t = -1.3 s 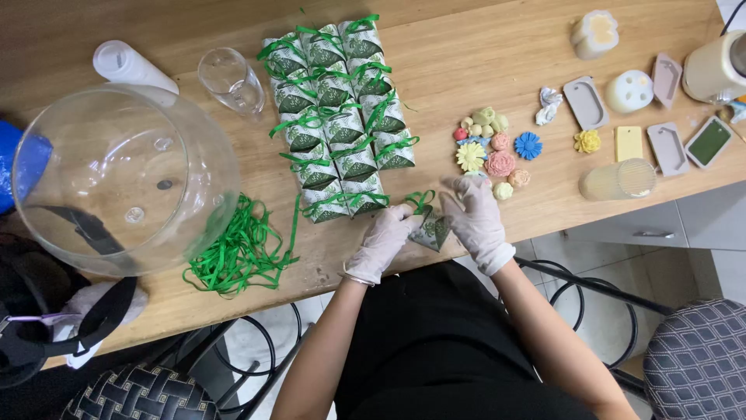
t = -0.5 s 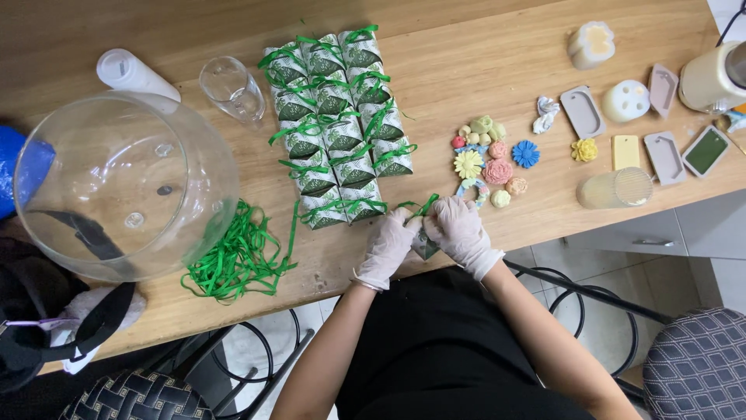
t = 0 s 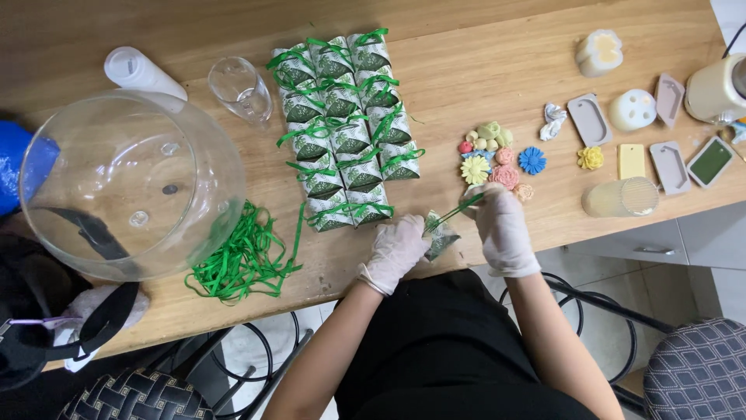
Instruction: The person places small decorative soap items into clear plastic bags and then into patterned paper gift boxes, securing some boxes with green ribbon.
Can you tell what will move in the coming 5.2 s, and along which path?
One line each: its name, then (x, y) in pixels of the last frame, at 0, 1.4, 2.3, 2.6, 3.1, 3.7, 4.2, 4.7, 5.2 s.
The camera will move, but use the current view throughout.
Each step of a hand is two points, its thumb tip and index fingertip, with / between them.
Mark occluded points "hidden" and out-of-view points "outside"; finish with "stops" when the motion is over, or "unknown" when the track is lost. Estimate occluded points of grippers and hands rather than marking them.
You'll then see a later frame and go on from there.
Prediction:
leaf-patterned paper gift box: (438, 238) (430, 230) (424, 210) (415, 214) (424, 222) (419, 229) (416, 210) (431, 249) (431, 249)
pink and white flower soap: hidden hidden hidden hidden (418, 219) (419, 227) (443, 212) (438, 215) (426, 210)
small clear plastic bag: hidden hidden hidden hidden hidden (422, 229) (443, 211) (441, 213) (436, 212)
left hand: (433, 240)/(421, 234) (432, 251)/(412, 232) (422, 229)/(413, 217) (408, 234)/(406, 227) (413, 237)/(410, 228) (415, 255)/(414, 242) (414, 225)/(403, 206) (433, 217)/(430, 213) (417, 215)/(408, 211)
right hand: (482, 188)/(479, 195) (439, 228)/(442, 213) (419, 218)/(423, 211) (407, 222)/(427, 195) (464, 208)/(465, 197) (419, 231)/(427, 225) (449, 212)/(443, 199) (452, 215)/(441, 194) (453, 197)/(439, 192)

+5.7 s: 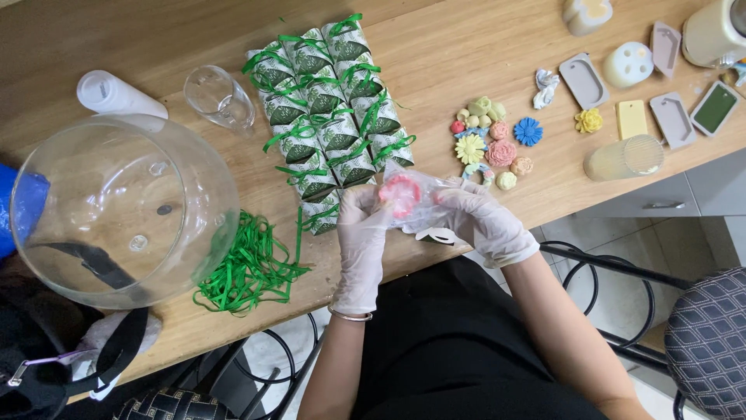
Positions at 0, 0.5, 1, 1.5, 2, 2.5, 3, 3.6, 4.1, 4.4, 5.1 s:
leaf-patterned paper gift box: (434, 232) (434, 232) (434, 232) (434, 232) (434, 232) (434, 232) (434, 232) (429, 216) (369, 180) stops
pink and white flower soap: (400, 196) (397, 194) (457, 202) (516, 140) (533, 92) (509, 101) stops
small clear plastic bag: (410, 201) (415, 201) (463, 200) (404, 167) (442, 198) (473, 200) (368, 214) (260, 235) (252, 235) stops
leaf-patterned paper gift box: (392, 149) (392, 149) (392, 149) (392, 149) (392, 149) (392, 149) (392, 149) (392, 149) (392, 151) (387, 181) (370, 202)
green ribbon: (393, 147) (393, 147) (393, 147) (393, 147) (393, 147) (393, 147) (393, 147) (393, 147) (392, 151) (397, 159) (399, 162)
left hand: (392, 200)/(382, 194) (391, 201)/(380, 187) (446, 201)/(446, 185) (389, 189)/(376, 180) (426, 226)/(425, 193) (448, 216)/(440, 175) (341, 218)/(323, 207) (298, 253)/(265, 238) (367, 214)/(334, 190) (384, 204)/(336, 160) (373, 193)/(352, 163)
right hand: (438, 198)/(431, 191) (455, 198)/(439, 183) (490, 199)/(473, 184) (541, 132)/(530, 133) (550, 84)/(551, 88) (471, 181)/(450, 159) (446, 175)/(442, 169) (447, 234)/(449, 203) (392, 157)/(387, 126) (394, 160)/(389, 152) (433, 142)/(421, 123)

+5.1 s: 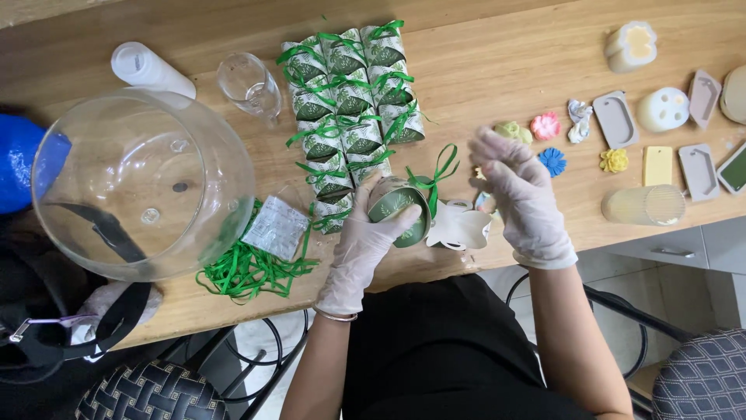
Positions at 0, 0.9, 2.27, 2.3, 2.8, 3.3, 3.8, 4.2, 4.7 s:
leaf-patterned paper gift box: (397, 211) (394, 221) (373, 229) (373, 228) (376, 233) (378, 274) (246, 303) (333, 231) (372, 213)
green ribbon: (435, 177) (421, 197) (401, 205) (400, 203) (397, 203) (412, 217) (309, 241) hidden hidden
left hand: (413, 210)/(393, 175) (410, 221)/(375, 179) (394, 231)/(367, 200) (392, 228)/(367, 199) (384, 221)/(371, 199) (382, 276)/(365, 248) (262, 320)/(221, 286) (354, 258)/(303, 197) (366, 200)/(349, 182)
right hand: (482, 170)/(472, 148) (423, 203)/(420, 169) (410, 220)/(411, 207) (411, 220)/(409, 207) (408, 224)/(408, 210) (408, 190)/(407, 187) (318, 232)/(320, 234) (356, 219)/(345, 202) (409, 202)/(404, 203)

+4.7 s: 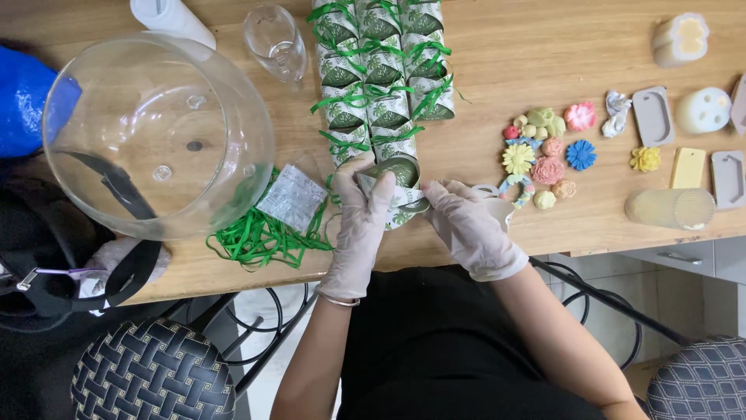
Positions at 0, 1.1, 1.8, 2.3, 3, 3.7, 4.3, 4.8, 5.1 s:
leaf-patterned paper gift box: (393, 192) (416, 189) (409, 190) (384, 231) (354, 240) stops
small clear plastic bag: hidden hidden (457, 176) (492, 182) (445, 182) (425, 168) (423, 185) (431, 221) (470, 170)
left hand: (390, 178)/(372, 157) (393, 194)/(389, 146) (386, 188)/(401, 178) (357, 222)/(363, 217) (421, 181)/(439, 176) (428, 191)/(419, 166) (412, 187)/(411, 164) (368, 158)/(438, 172) (428, 168)/(433, 145)
right hand: (433, 184)/(428, 185) (439, 185)/(451, 159) (439, 188)/(441, 166) (517, 154)/(484, 151) (434, 204)/(452, 169) (447, 193)/(466, 160) (451, 195)/(473, 150) (467, 230)/(446, 221) (504, 185)/(524, 168)

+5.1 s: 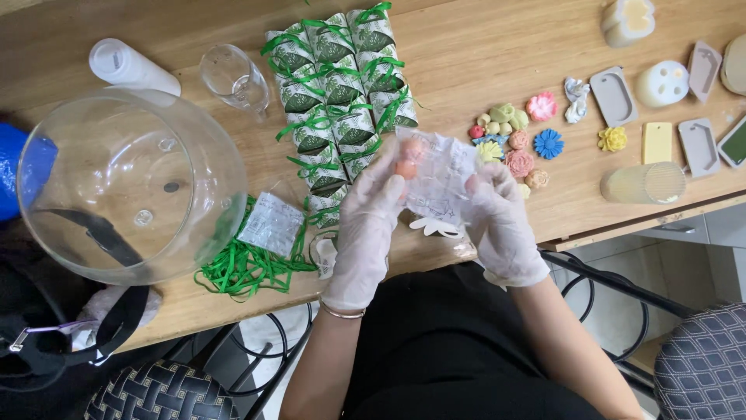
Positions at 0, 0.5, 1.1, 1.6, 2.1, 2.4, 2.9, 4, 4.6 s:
small clear plastic bag: (436, 175) (435, 199) (426, 193) (419, 204) (345, 177) (274, 238) (291, 243) (283, 278) (274, 227)
orange-pink molded soap: (409, 159) (431, 202) (422, 216) (435, 220) (457, 197) (520, 152) (513, 137) (518, 140) (518, 140)
leaf-patterned paper gift box: (377, 196) (377, 196) (377, 196) (377, 196) (377, 196) (377, 196) (377, 196) (370, 196) (403, 204)
green ribbon: (380, 201) (380, 201) (380, 201) (380, 201) (380, 201) (380, 201) (380, 201) (374, 193) (415, 194)
left hand: (394, 178)/(398, 156) (424, 209)/(420, 176) (400, 193)/(389, 161) (407, 204)/(395, 160) (325, 197)/(309, 167) (260, 248)/(236, 223) (297, 241)/(237, 224) (271, 279)/(256, 275) (354, 218)/(305, 192)
right hand: (471, 186)/(489, 167) (449, 177)/(424, 160) (440, 182)/(415, 170) (431, 186)/(409, 182) (470, 167)/(439, 174) (535, 129)/(520, 130) (532, 127)/(525, 126) (387, 199)/(384, 187) (431, 193)/(428, 189)

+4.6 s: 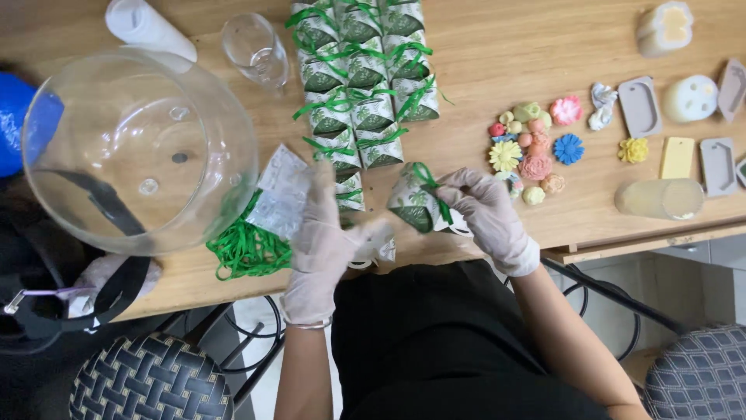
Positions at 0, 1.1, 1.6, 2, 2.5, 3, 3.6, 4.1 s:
leaf-patterned paper gift box: (417, 198) (425, 229) (397, 243) (341, 261) (266, 311) (236, 268) (429, 202) (457, 188)
green ribbon: (431, 189) (430, 172) (405, 221) (359, 231) (293, 233) (299, 215) (308, 188) (308, 188)
left hand: (366, 209)/(316, 178) (426, 220)/(399, 179) (412, 234)/(390, 218) (369, 242)/(342, 217) (298, 312)/(282, 264) (331, 270)/(258, 206) (411, 213)/(413, 177) (431, 204)/(409, 152)
right hand: (447, 189)/(443, 185) (447, 206)/(447, 185) (413, 219)/(413, 211) (381, 226)/(372, 212) (297, 162)/(299, 162) (324, 186)/(317, 171) (446, 204)/(439, 194) (475, 191)/(465, 188)

